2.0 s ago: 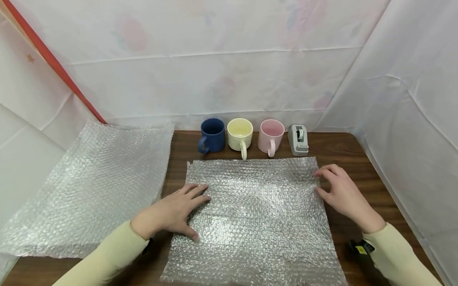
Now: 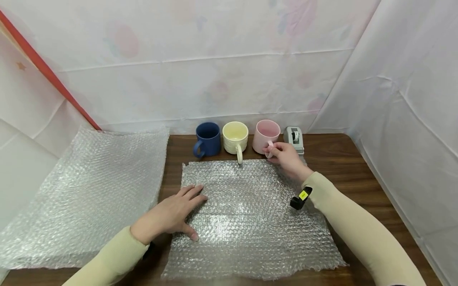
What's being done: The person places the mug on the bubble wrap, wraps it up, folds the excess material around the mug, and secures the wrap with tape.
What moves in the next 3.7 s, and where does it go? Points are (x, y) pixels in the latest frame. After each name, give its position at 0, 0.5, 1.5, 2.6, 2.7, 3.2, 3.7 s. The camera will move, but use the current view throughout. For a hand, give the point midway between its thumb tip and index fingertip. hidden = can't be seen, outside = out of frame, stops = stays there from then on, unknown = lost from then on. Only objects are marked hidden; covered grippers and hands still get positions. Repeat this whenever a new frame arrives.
pink mug: (266, 137) (271, 139) (255, 188) (249, 194) stops
left hand: (197, 219) (196, 219) (196, 218) (196, 216) (196, 214) (186, 194) (183, 169)
right hand: (261, 148) (270, 159) (262, 209) (262, 216) stops

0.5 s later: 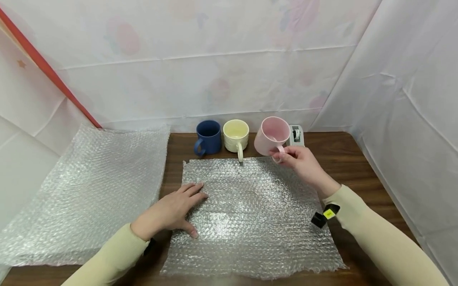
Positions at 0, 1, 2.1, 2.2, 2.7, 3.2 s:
pink mug: (273, 136) (256, 185) (250, 191) stops
left hand: (196, 217) (197, 216) (196, 214) (196, 212) (187, 191) (184, 166)
right hand: (271, 156) (264, 206) (263, 214) stops

